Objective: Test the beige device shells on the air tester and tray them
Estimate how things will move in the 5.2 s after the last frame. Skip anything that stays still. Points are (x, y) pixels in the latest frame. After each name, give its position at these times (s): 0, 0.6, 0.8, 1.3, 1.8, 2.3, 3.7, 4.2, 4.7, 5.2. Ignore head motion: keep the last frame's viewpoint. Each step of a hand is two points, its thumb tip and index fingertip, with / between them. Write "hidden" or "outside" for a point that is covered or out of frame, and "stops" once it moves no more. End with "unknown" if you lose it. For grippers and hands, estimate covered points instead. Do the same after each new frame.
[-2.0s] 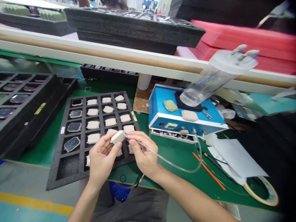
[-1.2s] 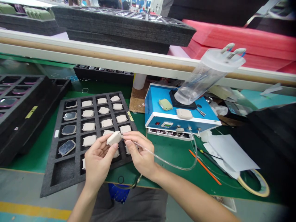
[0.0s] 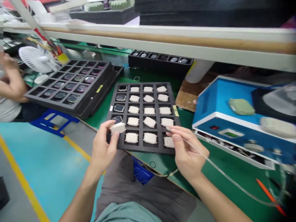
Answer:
beige device shell: (118, 128) (115, 136) (114, 133) stops
beige device shell: (117, 120) (117, 120) (118, 120) (162, 126) (162, 126) (162, 127) (161, 124) stops
clear air hose: (229, 179) (222, 173) (228, 176) (243, 183) (235, 175) (234, 174) (240, 175) stops
left hand: (120, 132)/(119, 124) (113, 136)/(115, 127) (117, 124)/(120, 121) (164, 129)/(158, 123) (164, 131)/(161, 124) (164, 131)/(162, 124) (164, 129)/(162, 122) stops
right hand: (173, 135)/(169, 132) (171, 136)/(167, 133) (171, 135)/(167, 133) (175, 132)/(170, 129) (172, 132)/(167, 129) (172, 132)/(167, 128) (171, 130)/(167, 127) stops

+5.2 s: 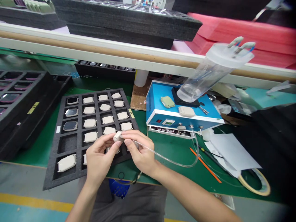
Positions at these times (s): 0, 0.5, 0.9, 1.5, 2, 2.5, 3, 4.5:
beige device shell: (118, 136) (118, 137) (118, 136) (69, 142) stops
beige device shell: (70, 126) (70, 126) (70, 126) (70, 126) (74, 126) (105, 133) (119, 138) (119, 133)
clear air hose: (175, 163) (174, 162) (175, 164) (174, 169) (180, 165) (180, 166) (172, 166) (170, 157)
left hand: (122, 141)/(118, 135) (122, 141)/(118, 135) (123, 141)/(119, 135) (67, 138)/(75, 132) (73, 125)/(77, 120) (105, 133)/(104, 126) (122, 140)/(120, 133) (123, 137)/(118, 127)
right hand: (127, 140)/(120, 140) (126, 139)/(120, 139) (126, 140)/(121, 139) (128, 143)/(123, 141) (129, 141)/(125, 139) (131, 140)/(127, 138) (127, 142)/(122, 140) (125, 135)/(122, 138)

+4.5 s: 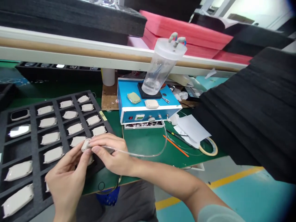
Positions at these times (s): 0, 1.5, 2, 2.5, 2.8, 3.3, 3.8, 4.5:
beige device shell: (86, 146) (86, 145) (84, 150) (85, 149) (80, 152) (12, 162) (16, 155) (16, 155)
beige device shell: (19, 131) (19, 131) (19, 131) (19, 131) (19, 131) (19, 131) (23, 136) (87, 151)
clear air hose: (141, 155) (143, 154) (145, 160) (145, 159) (146, 165) (144, 166) (147, 160) (143, 165)
left hand: (92, 149)/(84, 140) (91, 148)/(81, 140) (91, 152)/(86, 144) (90, 151)/(85, 144) (74, 152)/(76, 143) (18, 158)/(33, 148) (31, 137)/(38, 131) (94, 154)/(91, 145)
right hand: (91, 147)/(88, 152) (91, 146)/(86, 150) (93, 151)/(85, 155) (92, 151)/(85, 154) (96, 152)/(88, 154) (97, 155)/(91, 156) (98, 152)/(94, 151) (98, 151)/(91, 151)

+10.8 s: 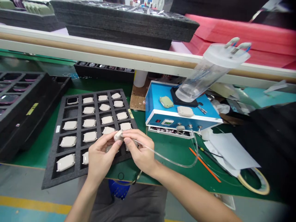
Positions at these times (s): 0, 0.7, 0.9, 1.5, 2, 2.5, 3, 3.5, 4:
beige device shell: (119, 136) (118, 139) (78, 116) (71, 115) stops
beige device shell: (72, 101) (72, 101) (72, 101) (73, 104) (122, 139) (121, 139) stops
clear air hose: (175, 163) (176, 169) (170, 171) (173, 156) (179, 163) (175, 161) (172, 159) stops
left hand: (123, 140)/(120, 133) (117, 142)/(116, 133) (81, 121)/(85, 115) (81, 102)/(75, 103) (120, 140)/(120, 133) (122, 141)/(120, 134) (121, 141)/(120, 134) (121, 141)/(120, 133) (120, 140)/(118, 132)
right hand: (126, 138)/(120, 138) (127, 142)/(122, 142) (127, 144)/(122, 144) (130, 141)/(126, 140) (134, 138)/(129, 136) (131, 140)/(126, 138) (131, 140)/(126, 138) (130, 141)/(125, 139) (129, 138)/(124, 138)

